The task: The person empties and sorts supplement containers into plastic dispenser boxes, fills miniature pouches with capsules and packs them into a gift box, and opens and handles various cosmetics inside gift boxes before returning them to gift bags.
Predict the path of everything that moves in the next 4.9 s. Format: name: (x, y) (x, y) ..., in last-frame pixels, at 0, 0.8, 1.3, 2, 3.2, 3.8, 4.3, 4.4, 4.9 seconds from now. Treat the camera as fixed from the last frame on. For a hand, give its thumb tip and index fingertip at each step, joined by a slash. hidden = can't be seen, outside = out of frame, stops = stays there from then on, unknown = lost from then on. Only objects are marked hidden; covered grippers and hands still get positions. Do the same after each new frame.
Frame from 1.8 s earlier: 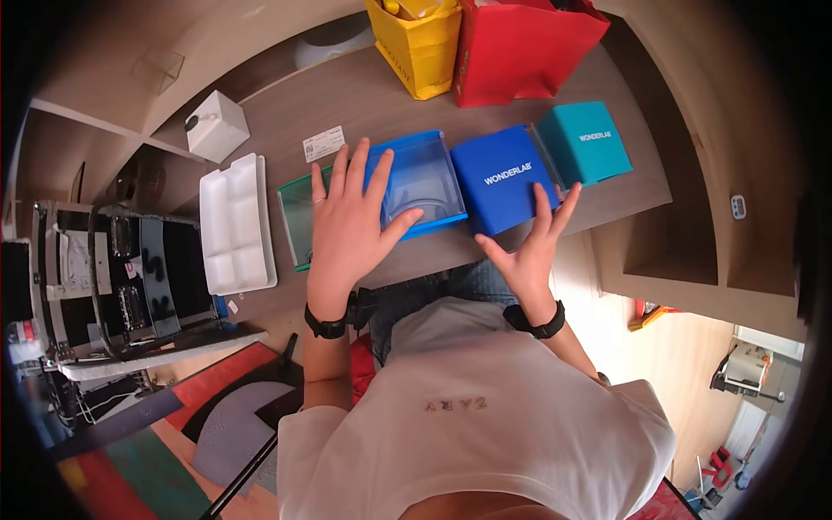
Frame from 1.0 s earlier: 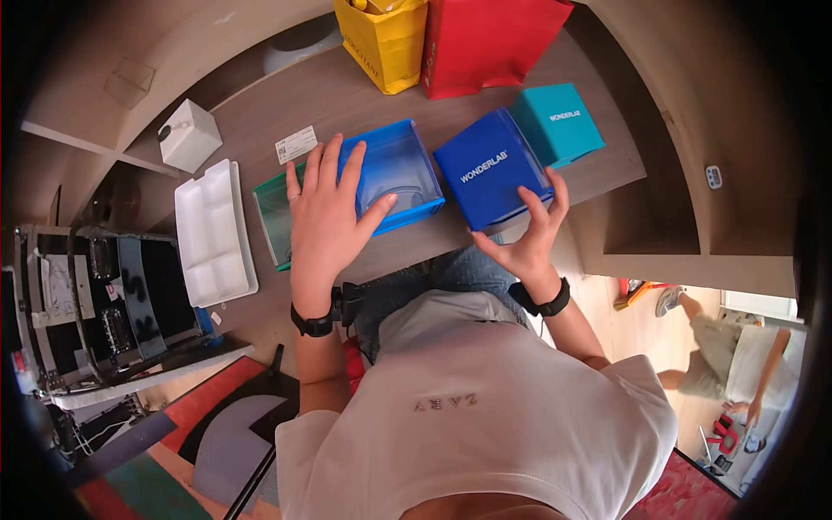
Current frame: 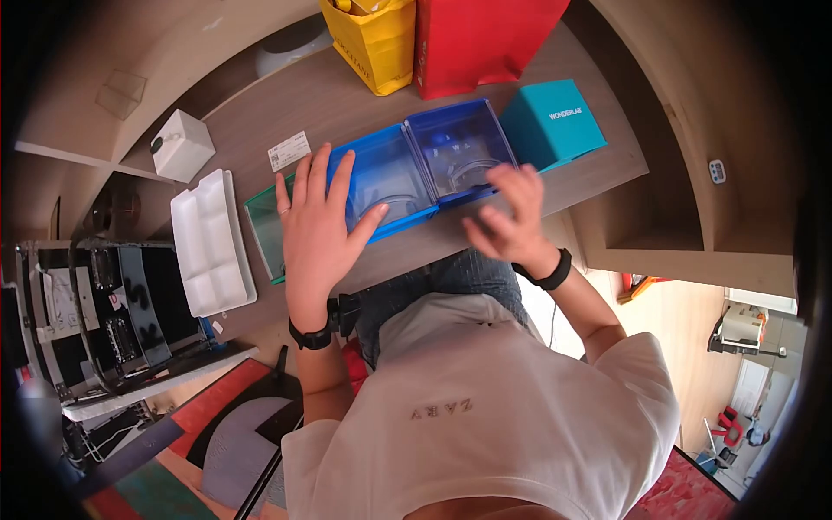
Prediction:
green outer box: (266, 234) (266, 234) (266, 234) (266, 234) (266, 234) (266, 234) (291, 217) (290, 217) (277, 227)
teal outer box: (554, 125) (542, 123) (539, 130) stops
clear drawer with green mini bottles: (269, 234) (269, 234) (269, 234) (269, 234) (269, 234) (269, 234) (291, 223) (290, 223) (275, 231)
clear drawer with teal mini bottles: hidden (571, 109) (542, 126) stops
right hand: (467, 220)/(468, 205) (537, 171)/(579, 129) (529, 180)/(517, 167) (519, 196)/(537, 166) (384, 210)/(378, 132) (377, 217)/(363, 135) (326, 279)/(279, 245) (317, 282)/(276, 246) (285, 250)/(256, 198)

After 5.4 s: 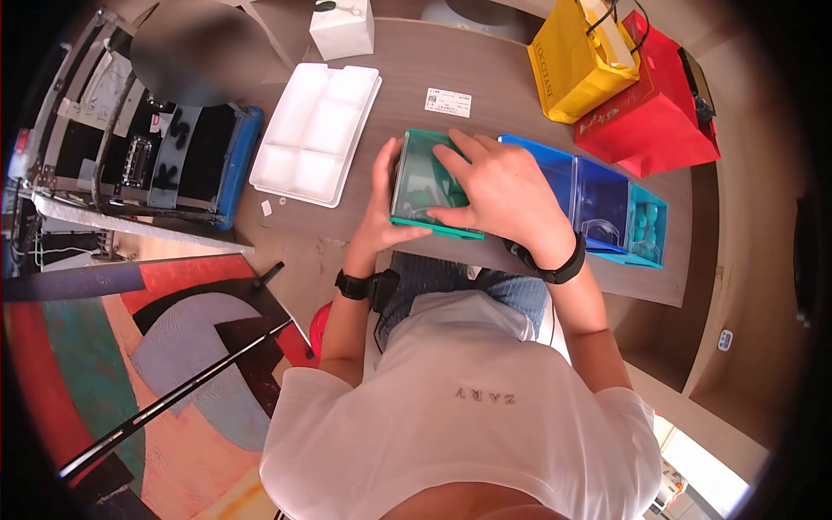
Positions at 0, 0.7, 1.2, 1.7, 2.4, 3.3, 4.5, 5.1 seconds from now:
green outer box: (435, 182) (414, 196) (383, 153) (411, 166) (404, 173) (409, 144) (465, 67) (471, 68)
clear drawer with green mini bottles: (433, 182) (422, 198) (439, 191) (471, 200) (479, 224) (506, 229) (584, 224) (549, 195)
left hand: (432, 232)/(389, 138) (427, 244)/(369, 162) (409, 226)/(411, 233) (425, 241)/(441, 258) (420, 233)/(442, 268) (427, 216)/(393, 201) (469, 84)/(412, 36) (529, 291)/(480, 131)
right hand: (443, 208)/(447, 148) (441, 228)/(430, 164) (487, 206)/(476, 165) (492, 205)/(477, 161) (447, 277)/(528, 162) (482, 291)/(566, 214) (541, 282)/(653, 249) (516, 252)/(613, 213)

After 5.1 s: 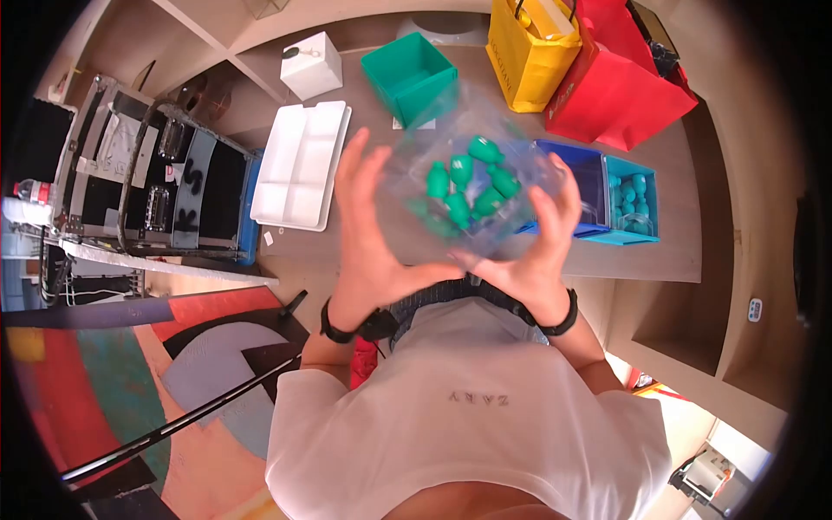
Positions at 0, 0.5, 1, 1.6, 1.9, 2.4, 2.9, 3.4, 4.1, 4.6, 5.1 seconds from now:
light blue outer box: (526, 188) (526, 188) (486, 188) (472, 258) (468, 250) (449, 251) (343, 232) (275, 240) (292, 111) (401, 35) (393, 43)
clear drawer with green mini bottles: (465, 182) (366, 183) (383, 188) stops
clear drawer with one light blue mini bottle: (526, 188) (526, 188) (486, 186) (516, 270) (506, 261) (512, 281) (491, 274) (471, 200) (466, 183) stops
left hand: (453, 278)/(364, 142) (372, 223)/(310, 156) (368, 227)/(354, 156) (402, 263)/(431, 214) (398, 242)/(445, 213) (398, 285)/(427, 240) (315, 292)/(315, 248) (226, 315)/(243, 248) (285, 148)/(247, 114) (407, 64)/(344, 19) (388, 67)/(342, 31)
right hand: (458, 244)/(529, 182) (452, 244)/(452, 164) (490, 222)/(476, 141) (501, 304)/(535, 217) (506, 311)/(521, 211) (521, 281)/(520, 233) (528, 309)/(538, 291) (491, 247)/(454, 224) (474, 236)/(444, 207) (545, 256)/(566, 219) (570, 242)/(582, 199)

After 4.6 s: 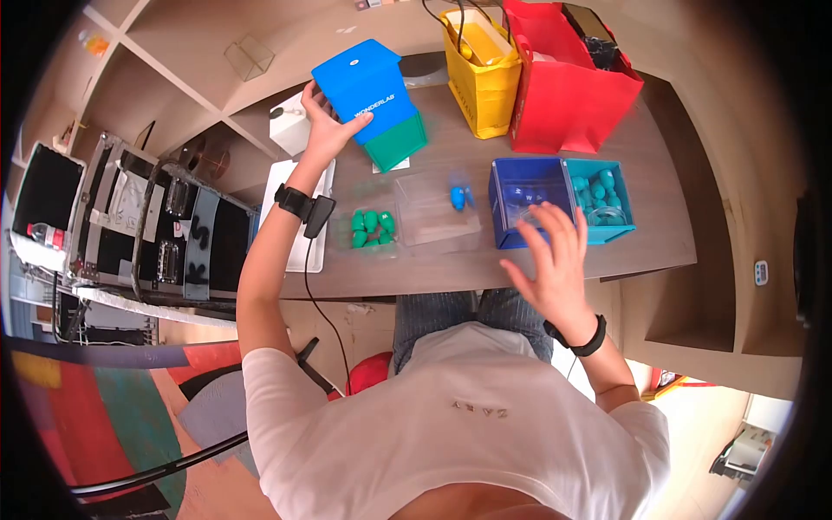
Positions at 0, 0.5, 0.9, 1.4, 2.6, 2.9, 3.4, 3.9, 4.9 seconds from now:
dark blue outer box: (530, 200) (531, 201) (530, 201) (529, 201) (526, 228) (527, 229) (528, 224) (531, 227) (558, 251)
clear drawer with dark blue mini bottles: (533, 196) (533, 197) (532, 198) (530, 197) (527, 223) (537, 215) (548, 192) (537, 192) (439, 143)
left hand: (372, 113)/(316, 80) (358, 118)/(317, 90) (347, 115)/(304, 91) (393, 199)/(376, 160) (505, 270)/(504, 175) (508, 277)/(501, 167) (525, 258)/(491, 153) (520, 285)/(476, 135) (442, 192)/(371, 119)
right hand: (514, 261)/(520, 222) (539, 246)/(539, 203) (543, 241)/(542, 199) (538, 242)/(529, 171) (544, 239)/(517, 196) (557, 234)/(532, 184) (569, 218)/(554, 170) (563, 248)/(542, 244) (588, 293)/(592, 291)

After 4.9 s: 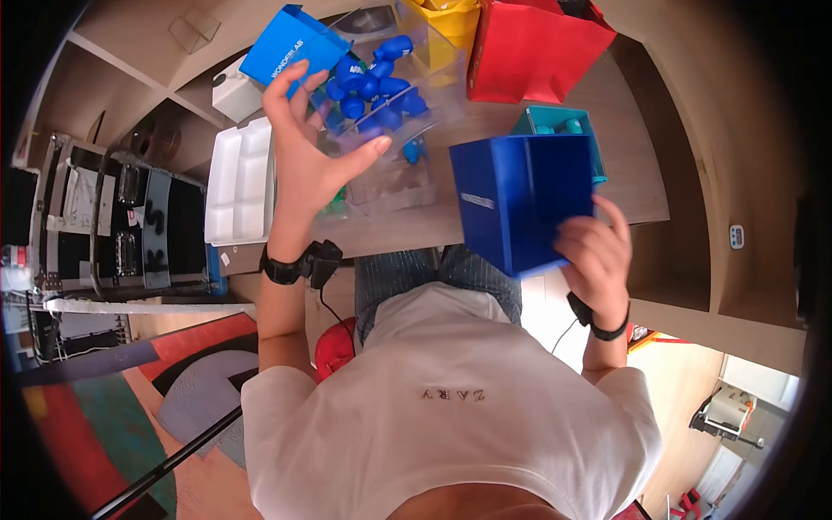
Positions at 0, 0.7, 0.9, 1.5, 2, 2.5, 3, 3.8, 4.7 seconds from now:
dark blue outer box: (524, 201) (674, 189) (664, 182) (549, 183) (197, 176) (221, 166) stops
teal outer box: (562, 130) (562, 130) (562, 130) (562, 130) (562, 130) (559, 150) (563, 152) (579, 147) (523, 262)
clear drawer with dark blue mini bottles: (383, 88) (490, 151) (485, 151) stops
clear drawer with teal mini bottles: (562, 127) (562, 127) (562, 127) (562, 127) (562, 127) (565, 144) (567, 148) (595, 146) (572, 262)
left hand: (386, 139)/(302, 66) (477, 193)/(456, 137) (470, 195)/(452, 141) (457, 322)/(478, 213) (215, 222)/(161, 203) (231, 183)/(189, 182) (250, 187)/(198, 182) (519, 238)/(527, 171) (506, 314)/(531, 217)
right hand: (559, 247)/(564, 245) (675, 253)/(684, 255) (668, 245)/(677, 247) (573, 252)/(569, 251) (477, 166)/(488, 126) (570, 184)/(596, 154) (575, 184)/(573, 125) (610, 167)/(606, 116) (597, 275)/(585, 200)

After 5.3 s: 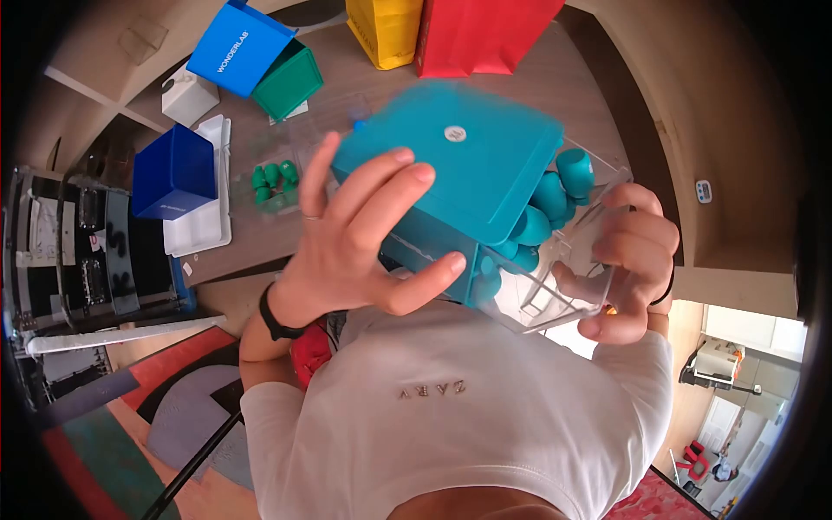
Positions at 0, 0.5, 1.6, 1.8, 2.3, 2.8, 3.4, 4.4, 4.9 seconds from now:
teal outer box: (449, 182) (354, 116) (103, 190) (109, 165) (128, 158) stops
clear drawer with green mini bottles: (274, 175) (274, 175) (274, 175) (274, 175) (274, 175) (274, 175) (279, 179) (279, 178) (285, 205)
clear drawer with one light blue mini bottle: (325, 136) (325, 136) (325, 136) (325, 136) (325, 136) (325, 136) (346, 133) (346, 137) (354, 168)
clear drawer with dark blue mini bottles: (434, 129) (434, 129) (434, 129) (434, 129) (434, 129) (434, 129) (433, 136) (430, 132) (442, 162)
clear drawer with teal mini bottles: (553, 234) (494, 188) (514, 100) (498, 108) (491, 109) (494, 107) (478, 111) (484, 107) (496, 136)
left hand: (437, 256)/(464, 257) (364, 194)/(386, 204) (120, 210)/(77, 255) (128, 173)/(80, 216) (159, 165)/(95, 203) (186, 201)/(150, 202) (255, 193)/(230, 179) (368, 173)/(335, 163) (374, 210)/(340, 201)
right hand: (557, 263)/(576, 332) (517, 261)/(527, 319) (533, 138)/(524, 120) (521, 144)/(504, 133) (500, 149)/(492, 128) (523, 114)/(548, 90) (483, 118)/(500, 88) (402, 135)/(413, 107) (417, 170)/(428, 140)

